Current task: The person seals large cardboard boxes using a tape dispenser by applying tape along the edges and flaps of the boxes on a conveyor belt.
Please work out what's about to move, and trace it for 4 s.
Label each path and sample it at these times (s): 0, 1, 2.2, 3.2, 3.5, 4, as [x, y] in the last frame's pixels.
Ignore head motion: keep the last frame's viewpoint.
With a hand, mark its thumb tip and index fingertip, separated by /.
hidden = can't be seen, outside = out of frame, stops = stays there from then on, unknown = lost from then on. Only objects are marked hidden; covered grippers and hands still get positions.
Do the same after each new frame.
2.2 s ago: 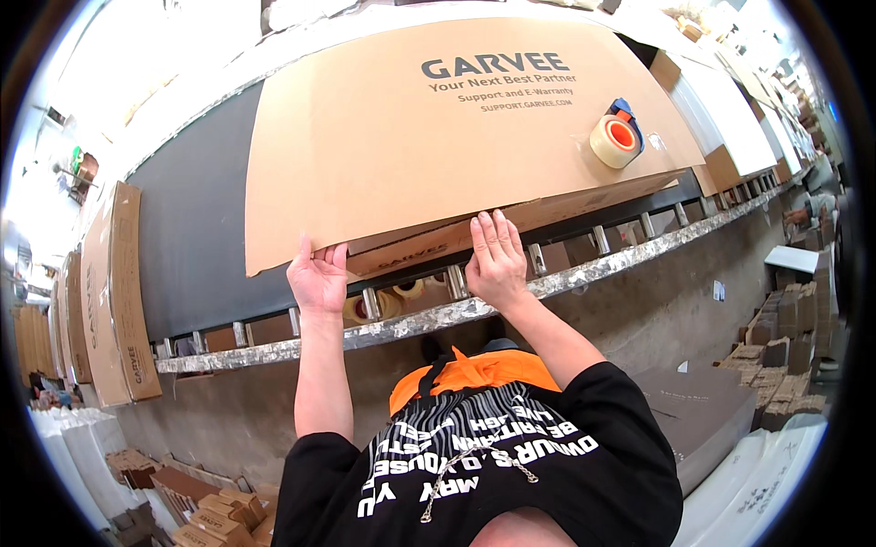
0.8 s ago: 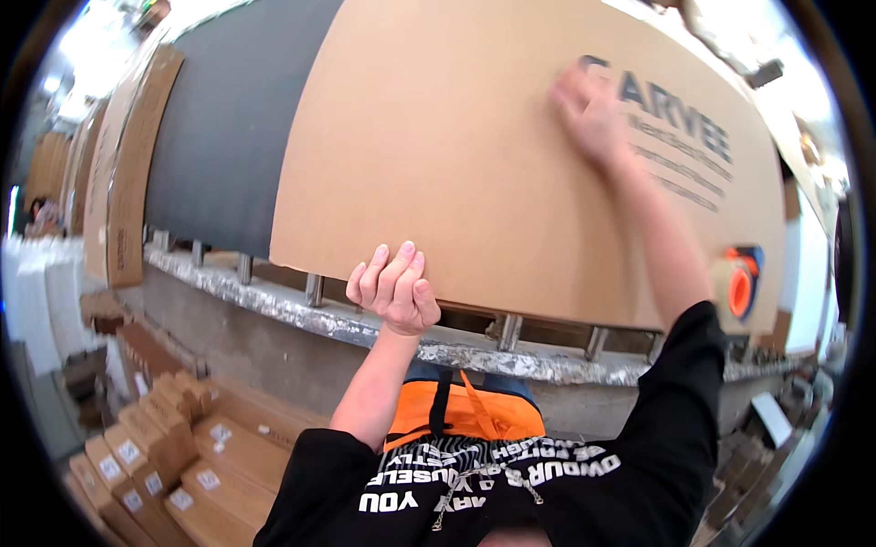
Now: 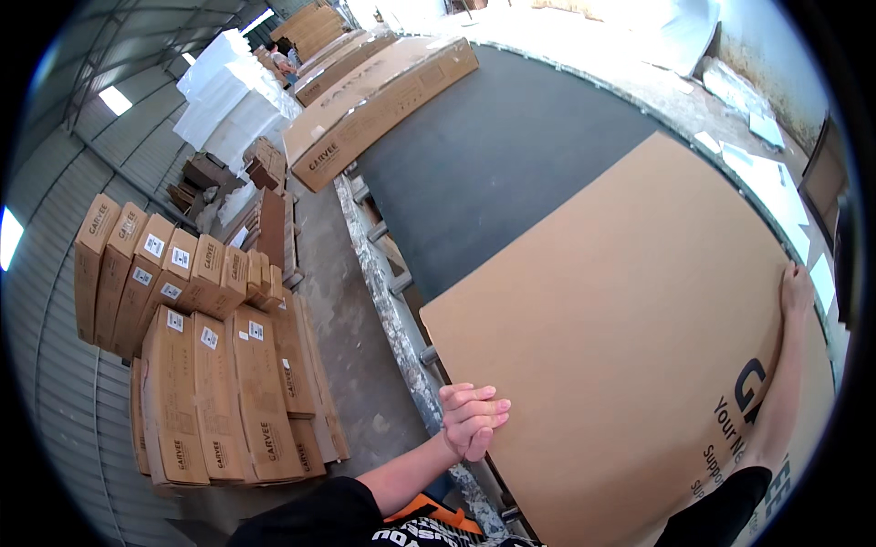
large GARVEE cardboard box: [657, 376] [672, 443] [686, 420] [637, 391] [628, 372] [650, 395]
blue and orange tape dispenser: hidden hidden [523, 520] [500, 382] [456, 409] [448, 477]
left hand: [490, 425]/[503, 416] [516, 435]/[591, 435] [509, 409]/[564, 430] [498, 380]/[531, 306] [489, 362]/[527, 338] [551, 455]/[610, 417]
right hand: [793, 260]/[794, 276] [549, 480]/[572, 473] [505, 519]/[539, 519] [509, 349]/[540, 355] [442, 389]/[464, 393] [424, 479]/[454, 475]

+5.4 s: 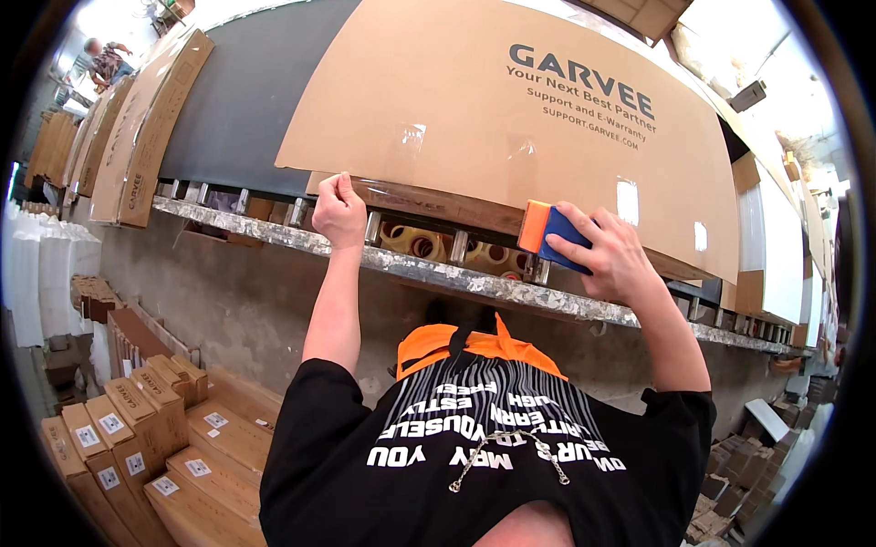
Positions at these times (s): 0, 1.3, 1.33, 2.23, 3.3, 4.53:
large GARVEE cardboard box: [527, 123] [561, 132] [561, 132] [530, 124] [427, 81] [514, 88]
blue and orange tape dispenser: [558, 238] [692, 261] [716, 267] [697, 374] [646, 206] [510, 218]
left hand: [343, 174]/[338, 181] [393, 176]/[385, 148] [411, 182]/[404, 150] [663, 274]/[680, 230] [378, 178]/[357, 151] [576, 198]/[571, 164]
right hand: [590, 267]/[560, 242] [660, 289]/[652, 273] [678, 293]/[671, 278] [675, 371]/[661, 354] [686, 255]/[682, 240] [654, 112]/[661, 108]

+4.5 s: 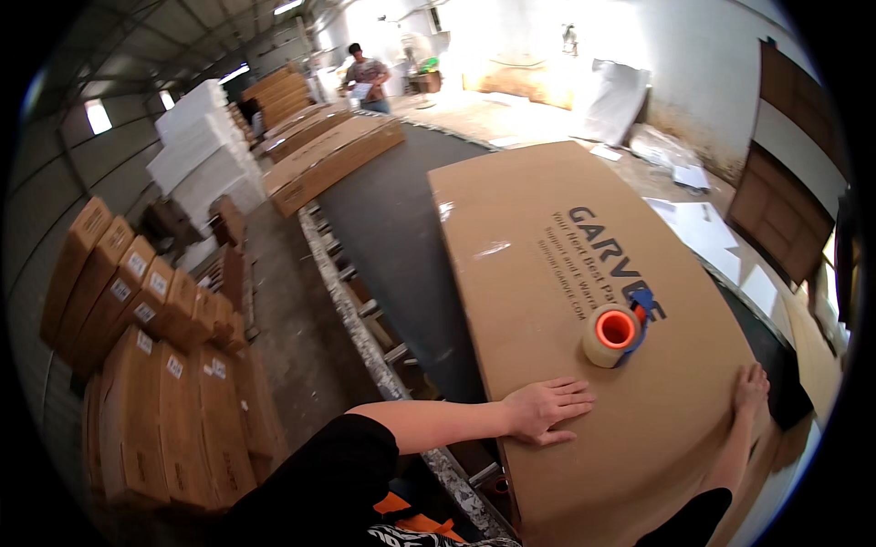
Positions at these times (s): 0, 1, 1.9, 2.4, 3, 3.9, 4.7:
large GARVEE cardboard box: [595, 308] [501, 376] [487, 389] [486, 341] [498, 338] [470, 363] [447, 355]
blue and orange tape dispenser: [616, 331] [616, 331] [616, 331] [616, 331] [509, 366] outside [349, 534]
left hand: [570, 434]/[588, 402] [397, 425]/[413, 386] [364, 432]/[374, 401] [422, 498]/[468, 477] [457, 514]/[494, 501] [435, 504]/[479, 495] [352, 421]/[394, 405]
right hand: [742, 368]/[754, 364] [624, 532]/[640, 538] outside/[473, 542] [508, 523]/[534, 519] [480, 378]/[504, 357] outside [340, 530]/[364, 538]

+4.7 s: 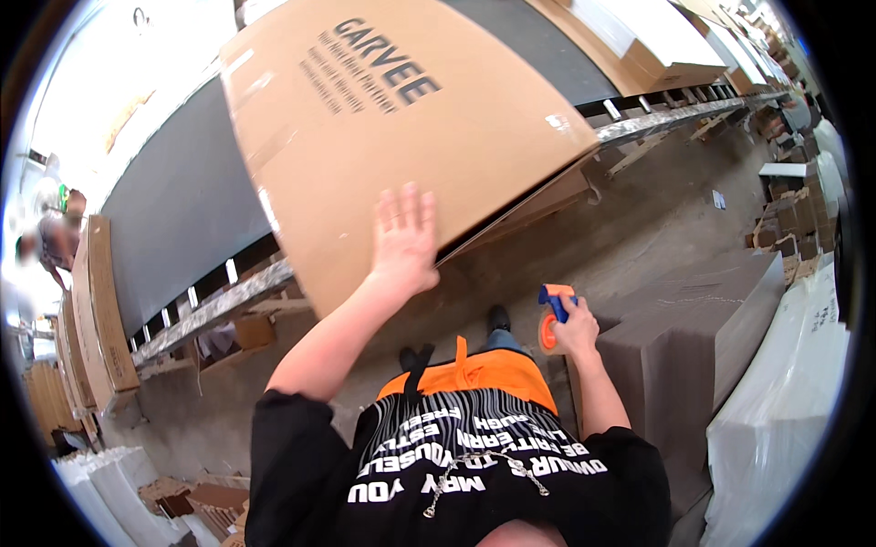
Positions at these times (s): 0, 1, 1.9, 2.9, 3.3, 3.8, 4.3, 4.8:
large GARVEE cardboard box: [390, 116] [352, 127] [366, 112] [349, 130] [326, 140] [327, 152] [324, 155] [339, 155]
blue and orange tape dispenser: [556, 319] [401, 331] [605, 186] [364, 331] [263, 393] [243, 343] [286, 390] [305, 398]
left hand: [427, 270]/[421, 197] [349, 315]/[309, 258] [492, 212]/[482, 167] [443, 257]/[443, 241] [342, 320]/[344, 307] [293, 323]/[337, 325] [291, 341]/[334, 306] [313, 347]/[359, 314]
right hand: [555, 321]/[561, 295] [406, 343]/[401, 332] [602, 212]/[574, 192] [389, 346]/[407, 304] [280, 396]/[303, 368] [250, 343]/[253, 312] [291, 374]/[312, 345] [306, 400]/[303, 373]

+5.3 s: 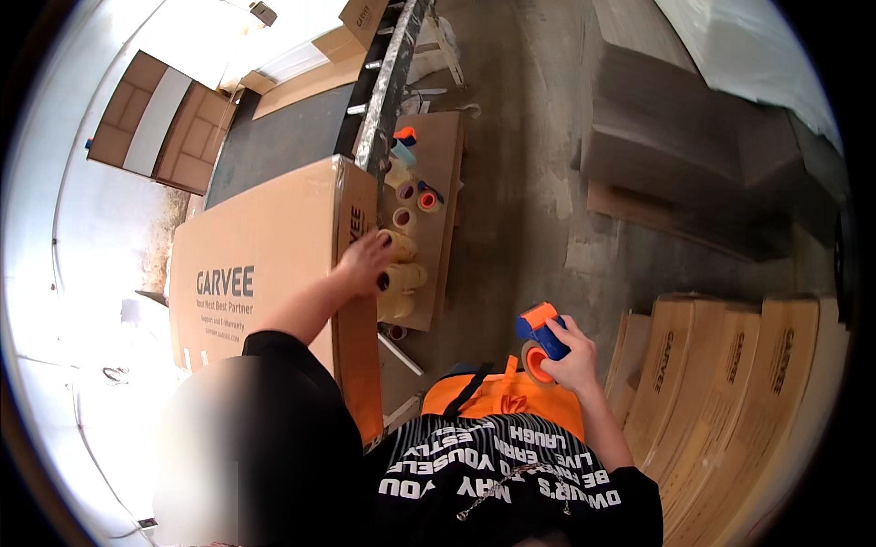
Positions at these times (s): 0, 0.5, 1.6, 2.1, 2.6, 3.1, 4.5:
large GARVEE cardboard box: [260, 273] [253, 280] [240, 254] [237, 304] [239, 367] [220, 390] [225, 408]
blue and orange tape dispenser: [543, 345] [482, 217] [432, 299] [317, 171] [309, 364] [271, 444] [251, 484]
left hand: [380, 296]/[388, 256] [379, 200]/[338, 157] [373, 211]/[327, 194] [333, 367]/[316, 394] [304, 475]/[298, 473] [374, 522]/[388, 532] [258, 473]/[261, 482]
right hand: [547, 358]/[550, 322] [497, 229]/[491, 195] [437, 263]/[393, 286] [347, 159]/[326, 178] [354, 327]/[338, 321] [267, 437]/[251, 434] [336, 272]/[350, 270]

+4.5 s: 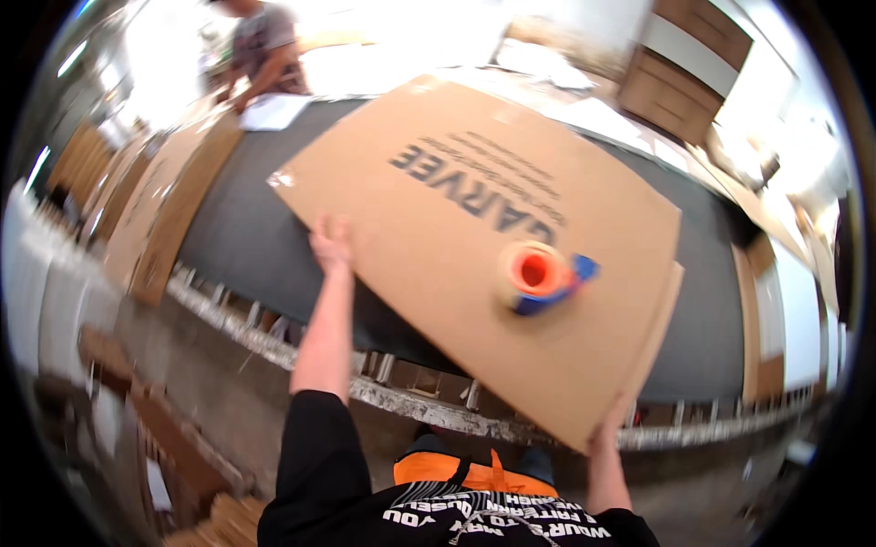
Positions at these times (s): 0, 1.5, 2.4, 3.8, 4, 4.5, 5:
large GARVEE cardboard box: [493, 219] [482, 325] [511, 359] [443, 277] [435, 257] [420, 268] [422, 289]
blue and orange tape dispenser: [542, 276] [542, 276] [542, 276] [542, 276] [394, 256] [572, 347] [574, 326]
left hand: [353, 220]/[333, 215] [430, 443]/[394, 380] [411, 440]/[432, 405] [483, 447]/[513, 418] [509, 447]/[523, 426] [497, 448]/[534, 418] [483, 439]/[527, 407]
right hand: [626, 396]/[615, 396] [640, 359]/[642, 358] [546, 479]/[528, 463] [439, 314]/[417, 289] [396, 264]/[381, 265] [521, 347]/[542, 359] [557, 383]/[566, 354]

